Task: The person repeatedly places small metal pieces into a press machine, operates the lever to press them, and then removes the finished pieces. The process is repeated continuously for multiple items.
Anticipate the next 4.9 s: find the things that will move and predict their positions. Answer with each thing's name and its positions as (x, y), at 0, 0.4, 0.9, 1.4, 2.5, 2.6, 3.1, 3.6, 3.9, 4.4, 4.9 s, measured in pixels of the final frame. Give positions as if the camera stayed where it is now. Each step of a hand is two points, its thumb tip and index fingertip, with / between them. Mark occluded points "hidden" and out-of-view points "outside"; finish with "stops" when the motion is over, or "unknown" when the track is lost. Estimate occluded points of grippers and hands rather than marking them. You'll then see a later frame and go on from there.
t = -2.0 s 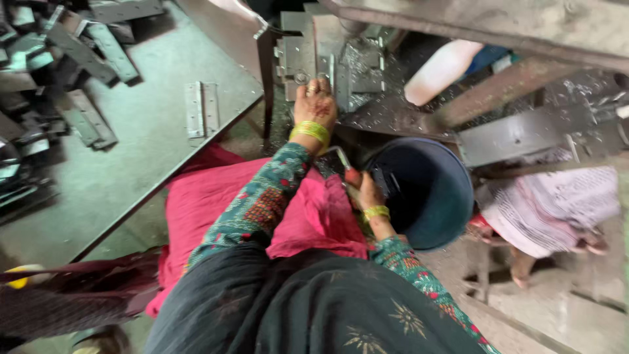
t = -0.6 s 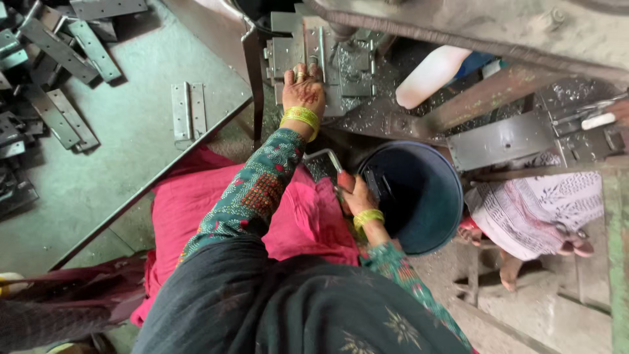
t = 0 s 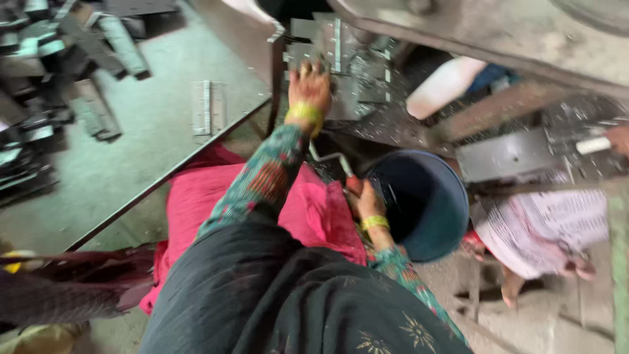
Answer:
metal lever with red handle: (353, 184) (362, 169) (360, 174) (358, 174) (352, 186) (356, 182) (354, 183) (348, 189) (356, 182) (358, 178) (361, 170)
small stack of steel hinges: (208, 108) (201, 96) (201, 100) (338, 107) (336, 75) (334, 72) (338, 60) (336, 56) (336, 57) (336, 101) (340, 85)
left hand: (329, 81)/(327, 60) (214, 118)/(197, 99) (199, 105)/(187, 95) (346, 135)/(333, 106) (330, 101)/(324, 95) (334, 103)/(317, 102) (333, 96)/(326, 104) (332, 74)/(327, 70) (333, 98)/(326, 89) (369, 99)/(368, 90) (337, 114)/(333, 106)
right hand: (350, 189)/(365, 178) (355, 176)/(374, 165) (354, 187)/(372, 167) (354, 188)/(371, 165) (345, 194)/(363, 184) (348, 194)/(364, 184) (346, 194)/(359, 186) (341, 196)/(360, 185) (350, 192)/(367, 183) (349, 187)/(369, 175) (359, 182)/(374, 171)

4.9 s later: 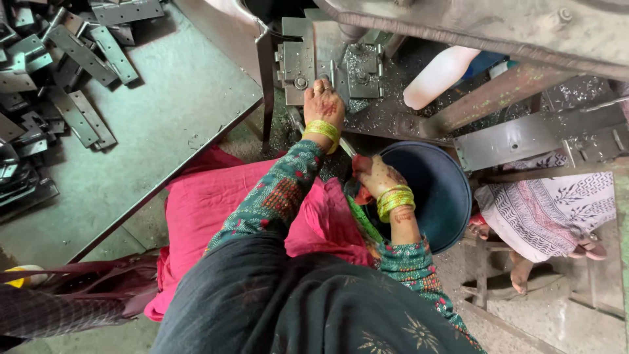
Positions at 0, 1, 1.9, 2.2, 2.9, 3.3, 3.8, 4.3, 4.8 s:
metal lever with red handle: (361, 164) (359, 176) (365, 173) (367, 176) (364, 174) (357, 180) stops
small stack of steel hinges: (334, 79) (332, 50) (329, 39) (329, 39) (329, 39) (329, 39) (329, 39) hidden hidden
small stack of steel hinges: (82, 118) (82, 118) (82, 118) (70, 103) (143, 140) (330, 98) (334, 78) (331, 65) (332, 54)
left hand: (332, 108)/(329, 100) (333, 84)/(330, 84) (306, 89)/(304, 74) (113, 112)/(85, 110) (143, 138)/(144, 131) (319, 107)/(320, 83) (329, 103)/(327, 96) (331, 100)/(326, 98) (332, 83)/(330, 76)
right hand: (359, 176)/(374, 164) (351, 186)/(368, 178) (355, 184)/(369, 179) (357, 185)/(371, 178) (355, 184)/(370, 175) (351, 189)/(366, 178) (349, 187)/(366, 177) (352, 188)/(367, 176) (347, 191)/(362, 178)

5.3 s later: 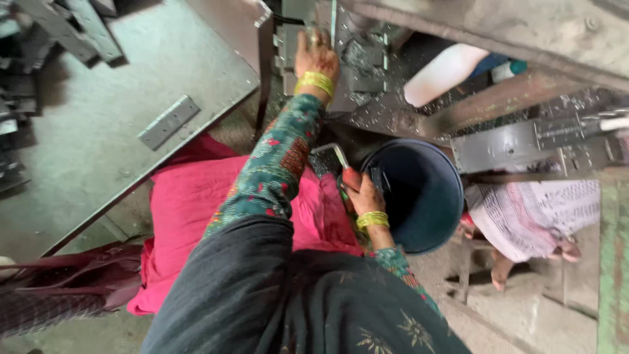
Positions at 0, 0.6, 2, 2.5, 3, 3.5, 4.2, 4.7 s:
small stack of steel hinges: (333, 28) (332, 26) (333, 72) (332, 53) (331, 28) stops
small stack of steel hinges: (168, 122) (168, 122) (168, 122) (168, 122) (168, 122) (168, 122) (222, 96) (334, 97)
left hand: (331, 63)/(326, 56) (327, 62)/(324, 53) (325, 91)/(321, 83) (331, 82)/(326, 82) (323, 57)/(318, 65) (243, 101)/(242, 95) (212, 104)/(215, 97) (329, 117)/(326, 113)

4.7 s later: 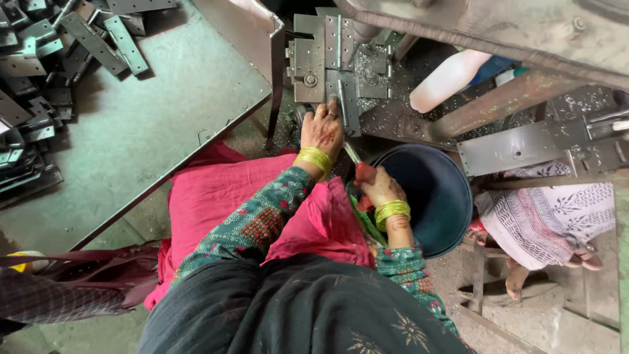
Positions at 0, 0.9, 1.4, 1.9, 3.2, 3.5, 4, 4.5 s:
small stack of steel hinges: (342, 101) (340, 63) (340, 66) (342, 52) (340, 91) (344, 79) (341, 63) (343, 53)
left hand: (338, 122)/(335, 118) (341, 93)/(333, 102) (342, 98)/(336, 96) (336, 84)/(333, 77) (338, 111)/(337, 101) (340, 104)/(338, 95) (346, 94)/(340, 96) (341, 90)/(341, 83)

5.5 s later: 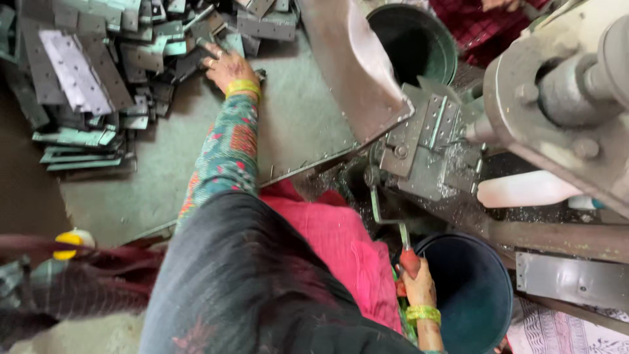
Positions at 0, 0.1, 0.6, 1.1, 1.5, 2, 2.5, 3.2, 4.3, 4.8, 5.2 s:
metal lever with red handle: (410, 261) (410, 261) (409, 263) (409, 263) (418, 254) (416, 251) (407, 258) (414, 258) (436, 268) (407, 263) (405, 260)
small stack of steel hinges: (203, 39) (210, 41) (341, 182) (428, 177) (429, 166) (432, 149) (429, 143) (438, 126) (420, 174) (431, 161) (429, 145)
small stack of steel hinges: (234, 45) (233, 45) (238, 134) stops
left hand: (248, 66)/(220, 44) (241, 66)/(225, 56) (326, 179)/(329, 166) (400, 172)/(406, 151) (411, 175)/(410, 169) (414, 167)/(405, 167) (408, 164)/(399, 162) (411, 145)/(403, 150) (411, 179)/(407, 171) (413, 174)/(409, 167) (414, 162)/(409, 165)
right hand: (399, 266)/(417, 256) (398, 266)/(416, 258) (345, 214)/(366, 190) (424, 212)/(438, 200) (403, 267)/(419, 264) (406, 264)/(422, 258) (393, 265)/(416, 256) (397, 270)/(419, 260) (412, 261)/(434, 254) (397, 266)/(413, 259) (398, 265)/(413, 258)

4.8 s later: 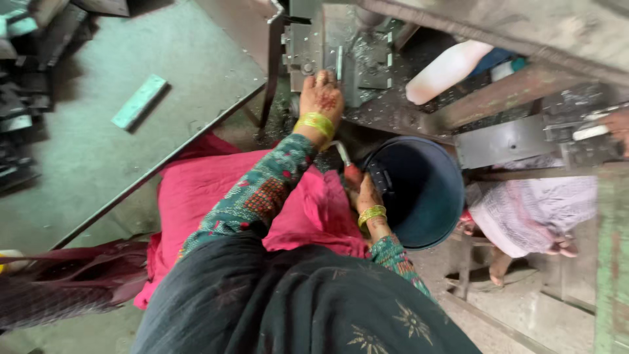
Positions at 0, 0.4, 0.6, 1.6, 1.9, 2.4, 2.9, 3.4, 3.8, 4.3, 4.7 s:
metal lever with red handle: (352, 174) (350, 173) (364, 166) (352, 174) (349, 175) (365, 197) (365, 197) (366, 162) stops
small stack of steel hinges: (340, 67) (338, 54) (340, 41) (337, 28) (337, 28) (337, 28) (337, 28) (337, 28) hidden hidden hidden
small stack of steel hinges: (139, 101) (139, 101) (139, 101) (145, 92) (155, 86) (240, 103) (336, 93) (340, 84) (337, 65) (339, 44) (336, 28)
left hand: (336, 91)/(333, 86) (337, 80)/(335, 86) (338, 80)/(334, 81) (153, 97)/(139, 82) (151, 96)/(147, 82) (233, 116)/(230, 101) (319, 89)/(318, 75) (333, 110)/(333, 104) (333, 94)/(328, 96) (335, 75)/(331, 71) (324, 67)/(318, 71)
right hand: (356, 186)/(369, 176) (357, 185)/(369, 174) (368, 184)/(379, 174) (355, 186)/(369, 172) (350, 184)/(367, 170) (255, 153)/(275, 125) (352, 116)/(354, 106) (365, 186)/(377, 172) (366, 191)/(377, 179) stops

